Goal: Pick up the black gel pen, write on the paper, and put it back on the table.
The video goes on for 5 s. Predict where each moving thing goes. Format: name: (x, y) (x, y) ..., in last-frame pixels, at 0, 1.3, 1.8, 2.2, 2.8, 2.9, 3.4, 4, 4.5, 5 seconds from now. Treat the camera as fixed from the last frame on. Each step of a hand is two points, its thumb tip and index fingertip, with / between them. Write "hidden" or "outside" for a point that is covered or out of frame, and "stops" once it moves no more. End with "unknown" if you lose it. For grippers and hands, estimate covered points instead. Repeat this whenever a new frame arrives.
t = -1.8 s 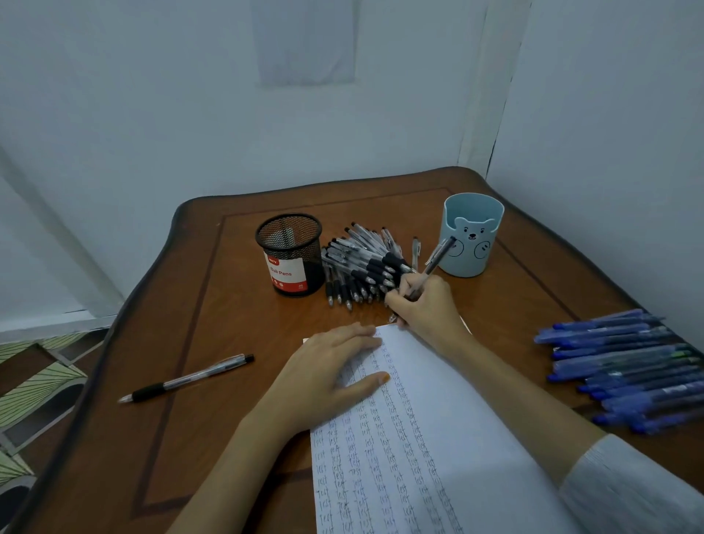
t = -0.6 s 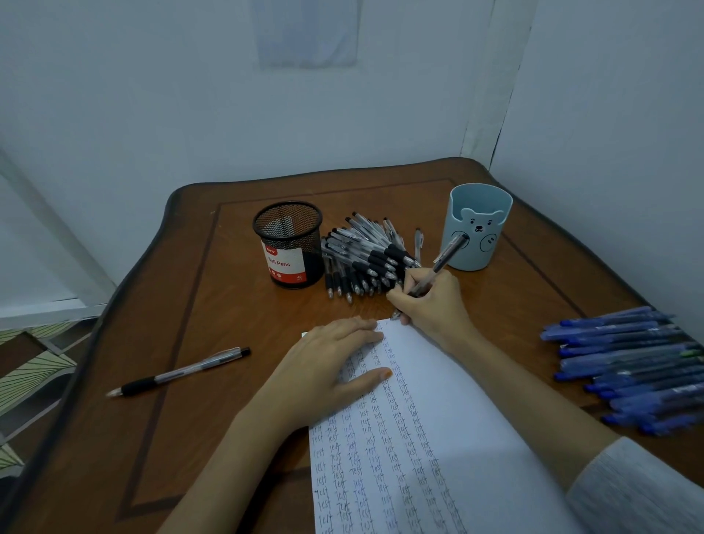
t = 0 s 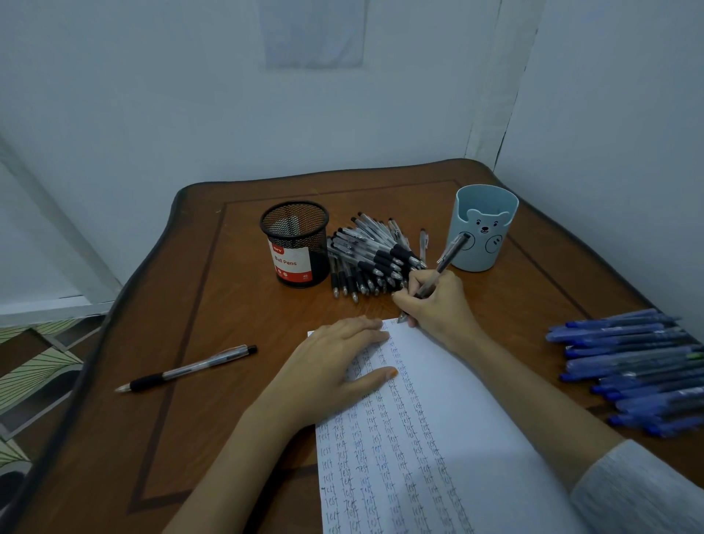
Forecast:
black gel pen with clear barrel: (435, 275) (403, 239) (377, 231) hidden hidden hidden hidden hidden hidden hidden
black gel pen with clear barrel: (187, 369) (187, 369) (187, 369) (187, 369) (209, 363) (223, 342) (443, 294) (454, 285) (437, 276) (432, 278)
left hand: (395, 370)/(393, 330) (385, 360)/(388, 324) (382, 354)/(382, 316) (319, 307)/(324, 292) (176, 355)/(184, 329) (184, 351)/(191, 325) (339, 342)/(348, 320) (392, 358)/(390, 330) stops
right hand: (401, 292)/(417, 304) (407, 242)/(400, 238) (374, 229)/(380, 226) (362, 250)/(353, 247) (233, 353)/(232, 344) (253, 314)/(253, 312) (449, 229)/(426, 228) (414, 277)/(420, 295) (395, 283)/(415, 308) (401, 293)/(420, 309)

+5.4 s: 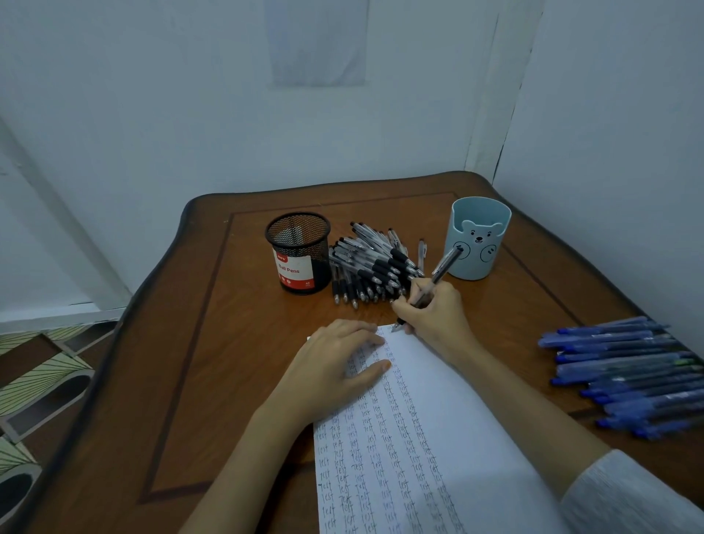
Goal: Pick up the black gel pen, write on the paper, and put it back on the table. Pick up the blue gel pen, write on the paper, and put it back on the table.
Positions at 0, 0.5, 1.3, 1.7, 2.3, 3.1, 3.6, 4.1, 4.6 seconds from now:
black gel pen with clear barrel: (429, 287) (430, 288) (452, 277) (433, 296) (388, 250) (380, 241) hidden hidden hidden
left hand: (391, 362)/(389, 337) (390, 361)/(389, 336) (390, 360)/(389, 337) (389, 359)/(387, 333) (387, 353)/(386, 330) (383, 350)/(384, 320) (393, 360)/(390, 320) (431, 367)/(421, 326) (436, 366)/(428, 328)
right hand: (401, 301)/(418, 312) (402, 302)/(419, 312) (438, 260)/(431, 287) (418, 267)/(412, 270) (387, 255)/(388, 249) (382, 240)/(383, 234) (510, 296)/(499, 292) (581, 379)/(548, 354) (563, 345)/(557, 345)

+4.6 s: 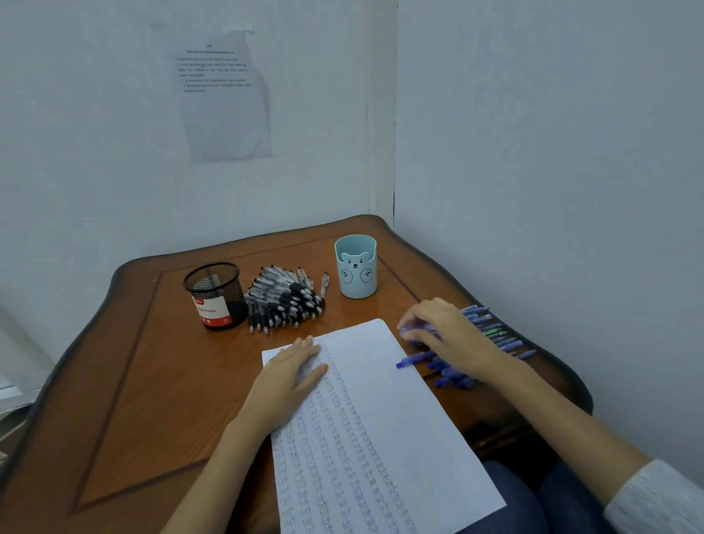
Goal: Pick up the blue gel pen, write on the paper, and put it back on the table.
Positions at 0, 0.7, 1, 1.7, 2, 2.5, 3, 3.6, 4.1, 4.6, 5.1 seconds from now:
blue gel pen with translucent barrel: (431, 330) (364, 350) (366, 365) (371, 299) (358, 295) (353, 303) (355, 304) (356, 304) (355, 303) (366, 290) (360, 295)
translucent blue pen cap: hidden (342, 348) (337, 362) (297, 324) (300, 327) (299, 325) (300, 326) (301, 327) (301, 327) (304, 323) (312, 320)
left hand: (325, 365)/(321, 338) (339, 343)/(342, 329) (335, 359)/(339, 352) (290, 331)/(295, 321) (291, 332)/(296, 325) (291, 331)/(296, 323) (293, 331)/(296, 324) (293, 331)/(296, 324) (293, 331)/(297, 324) (297, 328)/(302, 320) (304, 327)/(310, 318)
right hand: (404, 330)/(399, 331) (348, 350)/(343, 350) (347, 365)/(344, 360) (333, 299)/(338, 310) (324, 298)/(339, 315) (330, 315)/(342, 322) (330, 318)/(341, 323) (333, 319)/(342, 323) (334, 318)/(343, 322) (344, 281)/(343, 305) (348, 285)/(333, 303)

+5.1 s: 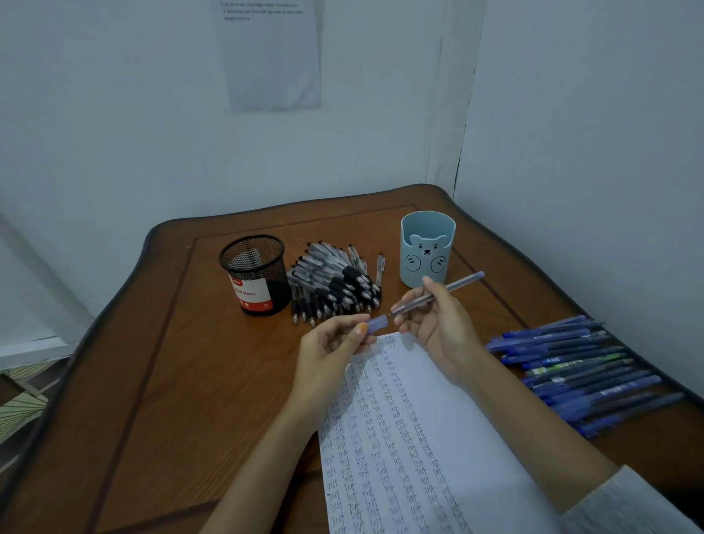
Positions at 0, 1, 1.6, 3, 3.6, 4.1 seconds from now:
blue gel pen with translucent barrel: (438, 294) (408, 337) (440, 322) (455, 331) stops
translucent blue pen cap: (376, 324) (371, 332) (423, 301) (438, 300) stops
blue retractable gel pen: hidden hidden hidden (529, 389) (490, 332) (466, 356)
left hand: (363, 329)/(371, 318) (358, 331)/(364, 318) (399, 364)/(390, 339) (377, 362)/(371, 339) (375, 361)/(364, 344) (365, 363)/(363, 343)
right hand: (421, 278)/(402, 302) (409, 343)/(409, 331) (442, 320)/(448, 322) (507, 394)/(495, 378) (468, 299)/(457, 285) (433, 320)/(422, 305)

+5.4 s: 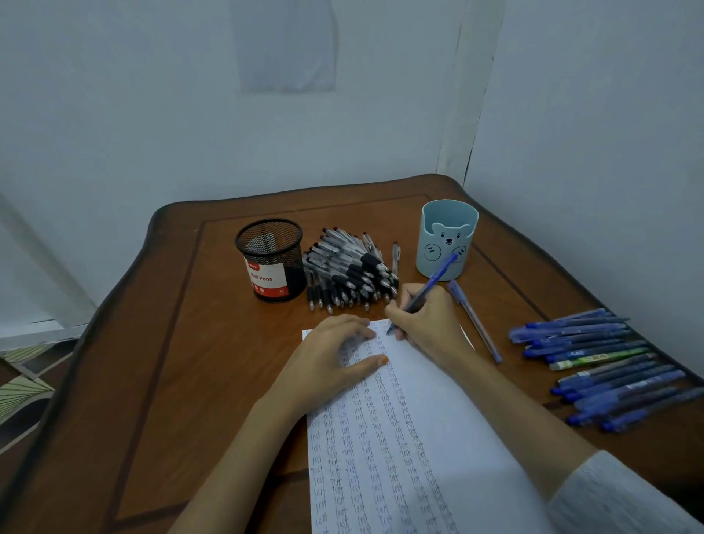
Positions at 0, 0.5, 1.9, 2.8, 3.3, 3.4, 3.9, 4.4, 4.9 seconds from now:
blue retractable gel pen: (424, 292) (423, 293) (446, 292) (444, 307) (456, 311) (458, 314) (467, 328) stops
blue retractable gel pen: hidden hidden hidden hidden hidden hidden (566, 361) (546, 342) (502, 329)
right hand: (392, 307)/(406, 315) (392, 309)/(406, 316) (422, 269)/(421, 297) (435, 300)/(434, 289) (452, 297)/(460, 287) (455, 298)/(461, 293) (520, 347)/(515, 333) (513, 323)/(506, 324) (490, 252)/(469, 244)

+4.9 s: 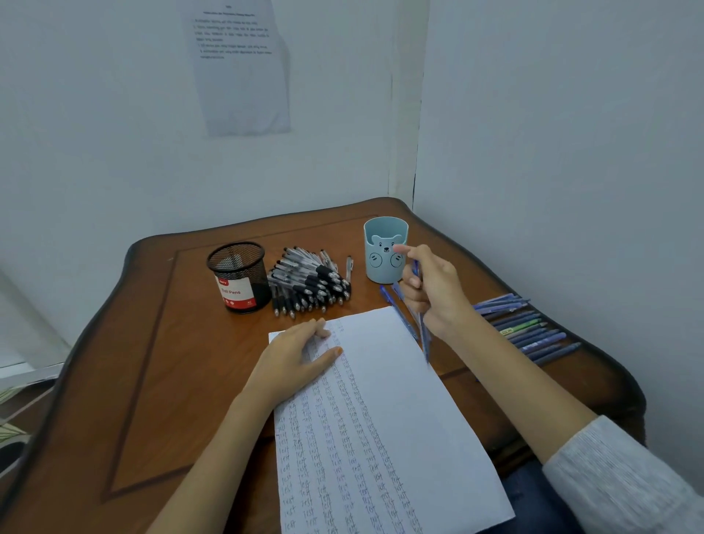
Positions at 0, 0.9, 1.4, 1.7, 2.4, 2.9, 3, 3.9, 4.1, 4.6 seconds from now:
blue retractable gel pen: (421, 310) (380, 287) (371, 295) (369, 296) (372, 296) (373, 295) (381, 291) (367, 299) (365, 308) (403, 295)
right hand: (406, 252)/(392, 248) (338, 285)/(352, 300) (349, 307)/(359, 315) (349, 309)/(359, 316) (350, 309)/(356, 316) (351, 309)/(358, 315) (350, 301)/(360, 309) (356, 280)/(360, 287) (354, 291)/(359, 298) (393, 283)/(400, 285)

